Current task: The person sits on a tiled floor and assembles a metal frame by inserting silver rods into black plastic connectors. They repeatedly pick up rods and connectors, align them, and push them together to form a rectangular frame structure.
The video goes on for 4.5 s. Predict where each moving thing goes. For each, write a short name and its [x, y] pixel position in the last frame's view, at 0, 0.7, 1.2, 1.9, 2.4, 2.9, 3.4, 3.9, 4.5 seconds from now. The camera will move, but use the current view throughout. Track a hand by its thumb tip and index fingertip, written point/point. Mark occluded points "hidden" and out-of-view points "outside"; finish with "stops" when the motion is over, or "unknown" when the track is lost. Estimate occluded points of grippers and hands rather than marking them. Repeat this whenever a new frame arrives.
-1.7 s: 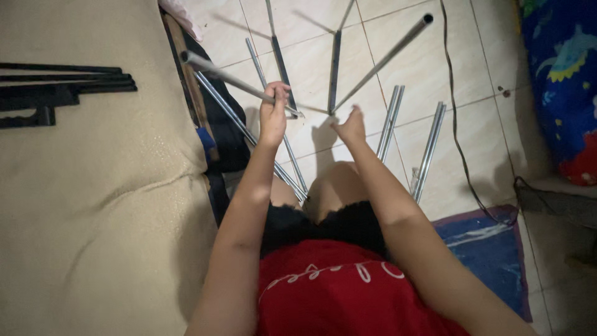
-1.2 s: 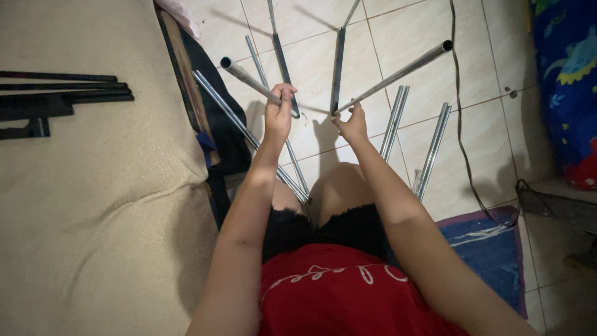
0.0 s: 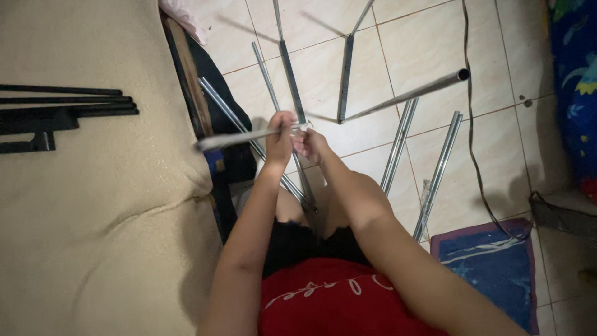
black connector bar with attached silver rod: [291, 79] [290, 78] [287, 75] [289, 77] [293, 82] [294, 86] [278, 71] [286, 88] [266, 159]
silver metal rod: [252, 136] [243, 176] [320, 131] [322, 101] [300, 91] [298, 96] [253, 90] [209, 74] [218, 100]
silver metal rod: [273, 98] [273, 98] [273, 98] [273, 98] [273, 98] [271, 124] [279, 139] [326, 167] [350, 198]
left hand: [287, 118]/[293, 121] [273, 135]/[282, 140] [319, 113]/[316, 125] [315, 112]/[316, 115] [312, 128]/[303, 112] [284, 152]/[266, 129] [279, 104]/[280, 103] [263, 118]/[262, 115] [232, 128]/[239, 124]
right hand: [307, 128]/[295, 131] [306, 124]/[295, 121] [307, 122]/[313, 121] [293, 129]/[298, 123] [300, 127]/[304, 109] [295, 166]/[298, 161] [302, 150]/[305, 143] [354, 177]/[359, 168] [376, 194]/[376, 187]

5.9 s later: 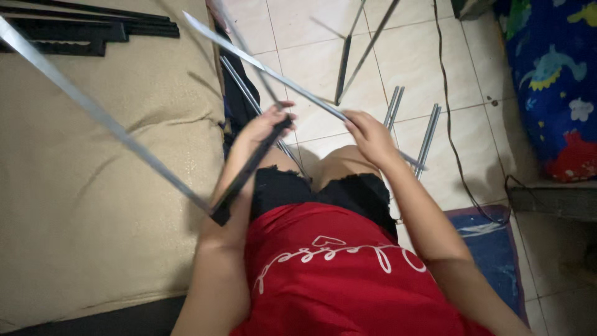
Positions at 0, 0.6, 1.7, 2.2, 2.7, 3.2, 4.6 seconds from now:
black connector bar with attached silver rod: [252, 168] [235, 166] [250, 175] [245, 179] [244, 182] [268, 143] [333, 83]
silver metal rod: [103, 119] [97, 149] [122, 119] [115, 134] [114, 139] [189, 74] [243, 51]
silver metal rod: [312, 98] [382, 141] [435, 142] [418, 153] [400, 158] [410, 148] [334, 21]
left hand: [284, 113]/[293, 104] [256, 108]/[262, 97] [273, 110]/[276, 118] [275, 113]/[276, 122] [273, 115]/[275, 124] [250, 113]/[258, 107] [342, 46]/[343, 55]
right hand: [347, 124]/[344, 113] [398, 146]/[395, 140] [338, 139]/[342, 133] [337, 142]/[340, 143] [334, 146]/[329, 155] [348, 129]/[347, 130] [348, 112]/[355, 114]

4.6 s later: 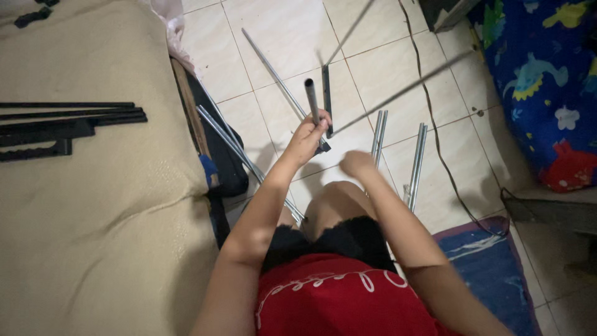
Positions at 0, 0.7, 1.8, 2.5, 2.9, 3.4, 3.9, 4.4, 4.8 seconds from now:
black connector bar with attached silver rod: [320, 148] [270, 138] [261, 107] stops
U-shaped frame of black connector and two silver rods: [326, 95] [304, 65] [349, 61] [327, 62] stops
silver metal rod: [222, 119] [221, 104] [227, 64] stops
silver metal rod: [314, 110] [313, 60] [311, 47] stops
silver metal rod: hidden hidden hidden [243, 167] [247, 169] [249, 161] [304, 54] [302, 61] [280, 63]
left hand: [325, 121]/[327, 127] [320, 96]/[322, 99] [316, 101]/[312, 85] [243, 166]/[236, 163] [243, 166]/[235, 165] [245, 169]/[239, 165] [244, 153]/[237, 139] [239, 146]/[234, 131] [240, 144]/[234, 133]
right hand: [339, 162]/[347, 162] [331, 123]/[334, 109] [346, 128]/[349, 125] [265, 182]/[266, 183] [260, 182]/[262, 178] [256, 181]/[261, 175] [254, 111]/[254, 104] [255, 99]/[255, 93] [247, 101]/[247, 93]

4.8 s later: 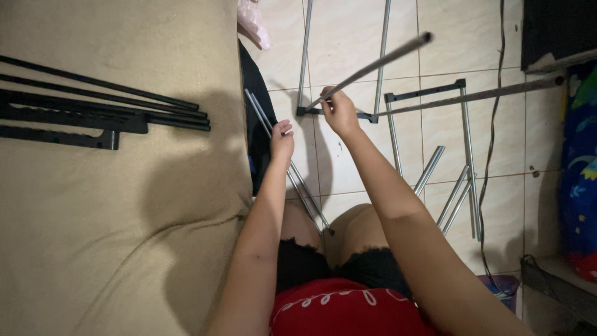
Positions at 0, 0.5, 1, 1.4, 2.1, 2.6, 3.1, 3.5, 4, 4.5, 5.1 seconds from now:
U-shaped frame of black connector and two silver rods: [424, 91] [424, 91] [424, 91] [424, 91] [424, 91] [424, 91] [424, 91] [446, 113] [464, 120] [577, 185] outside
silver metal rod: [368, 69] [423, 75] [411, 72] [344, 92] [334, 93] [317, 106] [311, 101] [354, 72] stops
left hand: [290, 135]/[288, 122] [291, 135]/[288, 123] [293, 136]/[290, 123] [355, 108]/[349, 93] [350, 97]/[330, 110] [336, 107]/[315, 120] [326, 99]/[322, 104] [330, 154]/[306, 137] [379, 218]/[369, 201] [458, 231]/[466, 194] [444, 271]/[439, 263]
right hand: [321, 100]/[324, 92] [341, 97]/[346, 93] [338, 96]/[343, 93] [309, 104]/[308, 96] [308, 102]/[305, 109] [287, 120]/[287, 121] [290, 120]/[290, 110] [394, 202]/[400, 196] [418, 231]/[419, 227] [559, 295]/[554, 287] outside

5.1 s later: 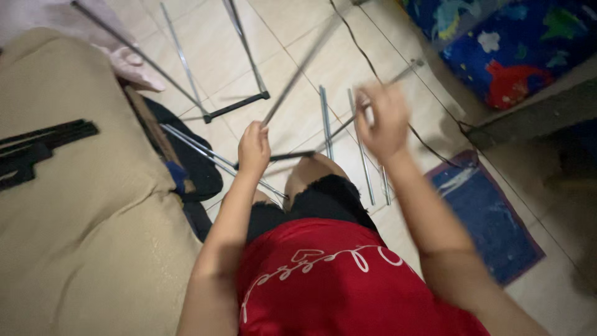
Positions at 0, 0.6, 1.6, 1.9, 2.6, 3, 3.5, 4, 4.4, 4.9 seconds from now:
U-shaped frame of black connector and two silver rods: [285, 157] [256, 133] outside outside outside outside outside outside outside outside
silver metal rod: [244, 45] [244, 45] [244, 45] [244, 45] [244, 45] [244, 45] [244, 45] [244, 45] [244, 45] [221, 44]
left hand: [264, 128]/[262, 128] [179, 120]/[187, 111] [48, 6]/[71, 11] [51, 10]/[75, 14] [47, 11]/[70, 14] [50, 11]/[71, 12] [51, 12]/[72, 13] [53, 18]/[72, 17] [56, 15]/[76, 16] outside
right hand: [360, 101]/[361, 89] [322, 96]/[318, 106] outside outside outside outside outside outside outside outside/[185, 5]

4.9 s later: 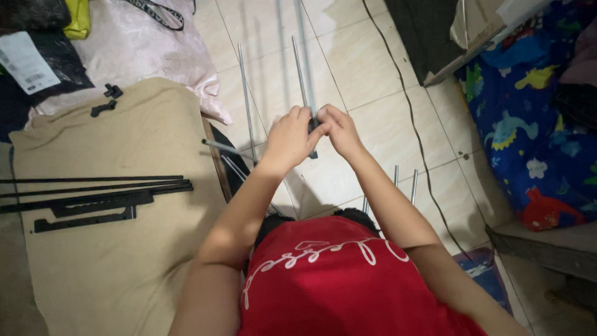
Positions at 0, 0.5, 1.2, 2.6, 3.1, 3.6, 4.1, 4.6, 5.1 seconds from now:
black connector bar with attached silver rod: [312, 155] [252, 151] [461, 266] [492, 307] [507, 288] [499, 241] [519, 222] [528, 182] [512, 171]
U-shaped frame of black connector and two silver rods: [312, 124] [289, 148] [254, 160] [234, 183] [255, 142] [268, 101] [255, 91] [241, 92] [237, 97]
silver metal rod: [246, 101] [234, 91] [398, 152] [396, 190] [418, 187] [405, 176] [426, 168] [448, 174] [446, 170]
silver metal rod: [318, 134] [304, 132] [378, 124] [385, 154] [402, 118] [412, 84] [409, 43] [393, 33] [376, 31]
silver metal rod: [229, 149] [206, 135] [315, 293] [322, 308] [331, 334] [348, 273] [359, 251] [378, 229] [371, 225]
left hand: [325, 129]/[309, 119] [277, 110]/[289, 117] [228, 112]/[248, 118] [227, 112]/[239, 125] [252, 144]/[264, 143] [264, 131]/[273, 134] [256, 114]/[269, 118] [242, 114]/[258, 121] [240, 120]/[257, 116]
right hand: [323, 114]/[320, 122] [304, 126]/[304, 122] [271, 140]/[277, 133] [258, 137]/[269, 135] [278, 108]/[290, 107] [285, 203]/[285, 200] [280, 179]/[287, 174] [273, 173]/[282, 168] [273, 169]/[283, 165]

